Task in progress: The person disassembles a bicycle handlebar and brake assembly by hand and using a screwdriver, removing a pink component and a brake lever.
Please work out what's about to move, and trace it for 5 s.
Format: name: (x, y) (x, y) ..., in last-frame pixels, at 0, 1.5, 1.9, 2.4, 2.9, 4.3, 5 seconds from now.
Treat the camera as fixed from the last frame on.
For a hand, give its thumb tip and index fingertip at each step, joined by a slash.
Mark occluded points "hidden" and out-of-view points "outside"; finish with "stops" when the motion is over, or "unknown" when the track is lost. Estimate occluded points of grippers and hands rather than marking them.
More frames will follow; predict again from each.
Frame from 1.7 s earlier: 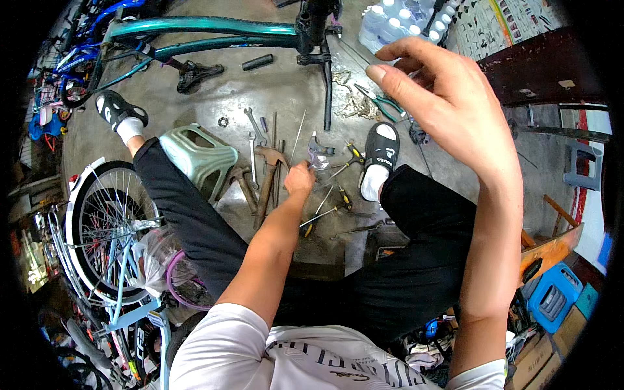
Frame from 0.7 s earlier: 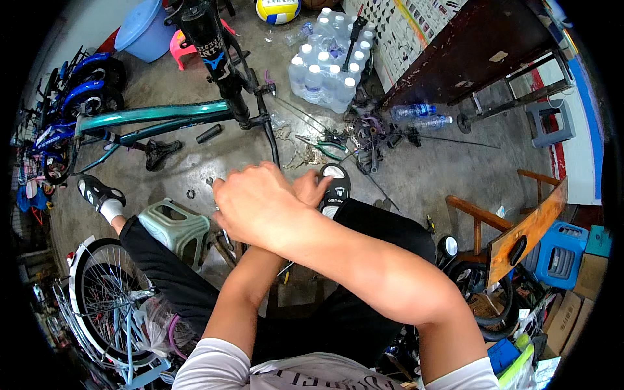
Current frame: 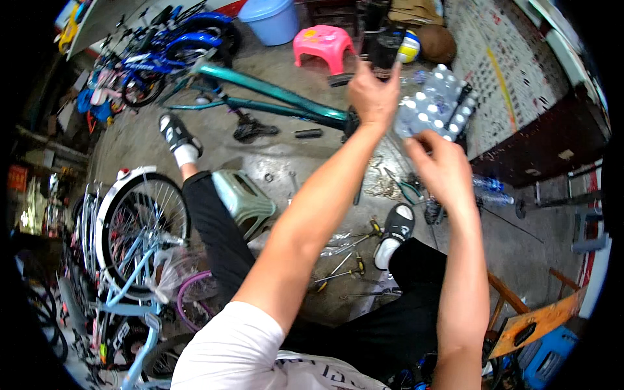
teal bicycle frame with black fork and handlebar: (288, 101) (193, 140) (198, 141) (259, 131) (254, 98) (282, 128) (304, 142)
pink-purple brake lever with black mount: hidden (321, 167) (336, 172) (354, 191) (364, 202) hidden (343, 269)
thin black brake cable: hidden (308, 214) (321, 214) (342, 222) (352, 227) hidden (344, 218)
left hand: (399, 67)/(375, 65) (142, 146)/(138, 136) (164, 127)/(161, 121) (218, 41)/(223, 42) (287, 217)/(272, 195) (241, 224)/(224, 214) (253, 197)/(253, 184)
right hand: (410, 141)/(417, 145) (334, 117)/(344, 125) (273, 145)/(280, 112) (289, 95)/(295, 101) (327, 81)/(328, 88) (360, 128)/(358, 129) (382, 141)/(379, 151)

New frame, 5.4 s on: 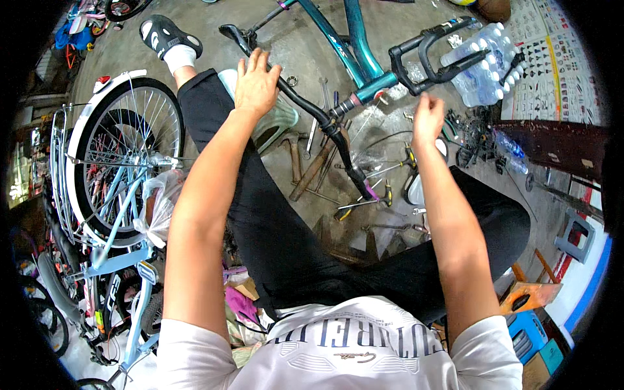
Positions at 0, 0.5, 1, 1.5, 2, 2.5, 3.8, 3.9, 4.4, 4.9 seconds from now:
teal bicycle frame with black fork and handlebar: (356, 54) (352, 66) stops
pink-purple brake lever with black mount: (370, 189) (370, 190) (370, 190) (368, 187) (365, 186) (363, 182) (367, 185) (367, 185) (359, 174) (355, 158)
yellow and black T-handle driver: (406, 159) (406, 159) (406, 159) (406, 159) (406, 159) (406, 159) (418, 156) (419, 158) (349, 176) (329, 168)
left hand: (273, 82)/(278, 64) (336, 158)/(333, 151) (352, 210)/(351, 207) (349, 197)/(347, 194) (351, 204)/(351, 201) (342, 210)/(345, 203) (331, 143)/(350, 154) (334, 142)/(353, 151) (308, 146)/(344, 145) (317, 150)/(331, 158)
right hand: (424, 93)/(424, 100) (355, 177)/(363, 163) (352, 173)/(359, 167) (366, 153)/(363, 162) (367, 151)/(359, 161) (359, 154)/(355, 168) (418, 148)/(417, 148) (424, 149)/(418, 150) (368, 180)/(359, 175) (355, 169)/(375, 152)

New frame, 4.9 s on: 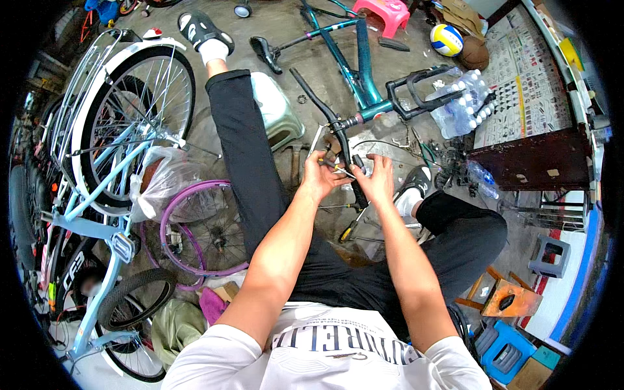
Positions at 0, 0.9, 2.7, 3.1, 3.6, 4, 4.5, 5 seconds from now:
teal bicycle frame with black fork and handlebar: (361, 80) (355, 85) (367, 86) (371, 78) (377, 76) (376, 76) (377, 53) (362, 59)
pink-purple brake lever with black mount: (356, 159) (351, 136) (362, 129) (362, 123) (364, 123) (360, 144) (372, 89) (372, 111)
yellow and black T-handle driver: (332, 167) (281, 155) (301, 150) (300, 141) (296, 122) (301, 134) (296, 106) (289, 108)
thin black brake cable: (378, 141) hidden hidden hidden hidden (397, 147) (394, 144) (391, 142)
left hand: (323, 151)/(334, 160) (289, 146)/(294, 148) (299, 155)/(291, 128) (295, 144)/(289, 127) (284, 119)/(275, 115) (292, 127)/(280, 125) (284, 101)/(281, 113) (281, 96)/(296, 104)
right hand: (356, 168)/(373, 156) (344, 138)/(353, 159) (355, 131)/(365, 150) (355, 127)/(366, 143) (373, 102)/(363, 128) (365, 131)/(350, 151) (372, 81)/(363, 113) (373, 101)/(361, 127)

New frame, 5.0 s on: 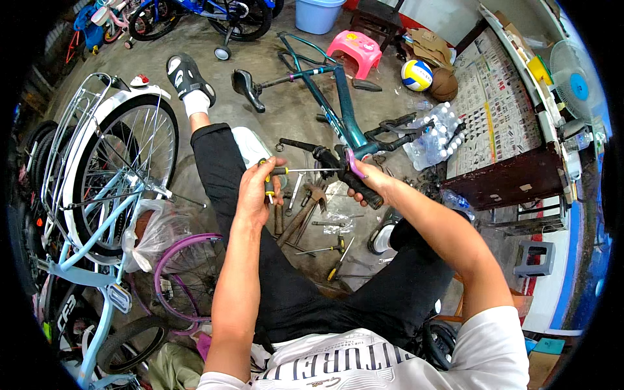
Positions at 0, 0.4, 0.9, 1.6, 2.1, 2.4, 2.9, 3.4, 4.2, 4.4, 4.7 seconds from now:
teal bicycle frame with black fork and handlebar: (343, 115) (348, 118) (341, 122) (363, 111) (359, 108) stops
pink-purple brake lever with black mount: (353, 163) (339, 191) (320, 215) (374, 198) (379, 176) (385, 171) stops
yellow and black T-handle driver: (281, 173) (281, 191) (278, 198) (331, 183) (326, 183) (335, 180) (321, 183) (327, 176) (328, 187) stops
thin black brake cable: (373, 186) (370, 184) (357, 190) hidden hidden hidden hidden hidden hidden hidden hidden
left hand: (271, 159)/(284, 164) (272, 178)/(285, 185) (265, 181)/(281, 191) (322, 166)/(334, 175) (311, 170)/(319, 173) (324, 193)/(328, 167) (316, 172)/(313, 176) (322, 182)/(314, 190) (319, 202)/(304, 182) (326, 194)/(311, 178) (337, 205)/(327, 187)
right hand: (353, 154)/(343, 179) (342, 177)/(330, 198) (380, 148)/(377, 152) (406, 127)/(404, 131) (406, 159)/(404, 160) (390, 185)/(391, 172) (373, 185)/(376, 174) (374, 184)/(378, 175) (353, 175)/(343, 175) (353, 175)/(343, 176) (358, 178)/(345, 176)

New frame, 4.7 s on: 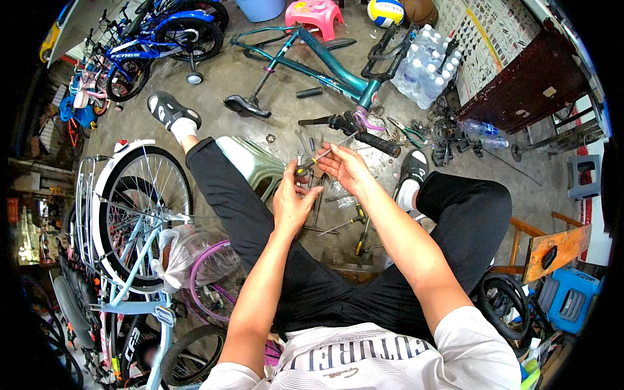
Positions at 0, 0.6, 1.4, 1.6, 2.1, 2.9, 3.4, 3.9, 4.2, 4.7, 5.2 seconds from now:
teal bicycle frame with black fork and handlebar: (331, 70) (331, 70) (332, 72) (337, 73) (334, 77) (336, 78) stops
pink-purple brake lever with black mount: (367, 120) (367, 120) (352, 151) (356, 153) (349, 153) (345, 151) stops
yellow and black T-handle driver: (310, 163) (322, 191) (329, 192) (330, 192) stops
thin black brake cable: hidden hidden (372, 113) (366, 111) (343, 138) (343, 131) stops
left hand: (315, 181)/(300, 166) (323, 196)/(312, 194) (342, 145)/(357, 139) (342, 145)/(359, 141) (342, 143)/(348, 147) (343, 150)/(345, 152) stops
right hand: (336, 144)/(325, 147) (388, 97)/(385, 104) (377, 135)/(376, 150) (372, 133)/(381, 127) (358, 167)/(352, 141) (359, 164)/(355, 142) (358, 165)/(356, 142) (354, 163)/(350, 138) (350, 163)/(349, 146) stops

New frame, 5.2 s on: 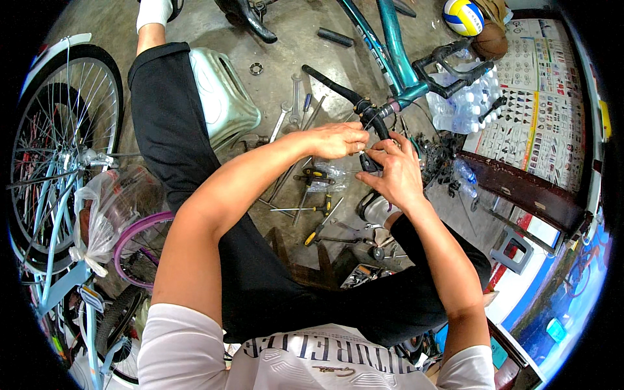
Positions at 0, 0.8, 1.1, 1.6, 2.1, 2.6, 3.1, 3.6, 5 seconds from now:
left hand: (362, 147)/(357, 146) (365, 148)/(361, 145) (360, 148)/(362, 141) (364, 145)/(364, 154) (366, 147)/(359, 156) (363, 141)/(360, 145) (362, 142)/(359, 147) (363, 133)/(360, 137) (352, 156)/(354, 148)
right hand: (363, 178)/(371, 152) (365, 178)/(372, 154) (367, 175)/(377, 147) (386, 165)/(399, 147) (385, 164)/(398, 146) (375, 186)/(396, 140) (389, 187)/(393, 139) (379, 188)/(392, 140) (379, 187)/(385, 149)

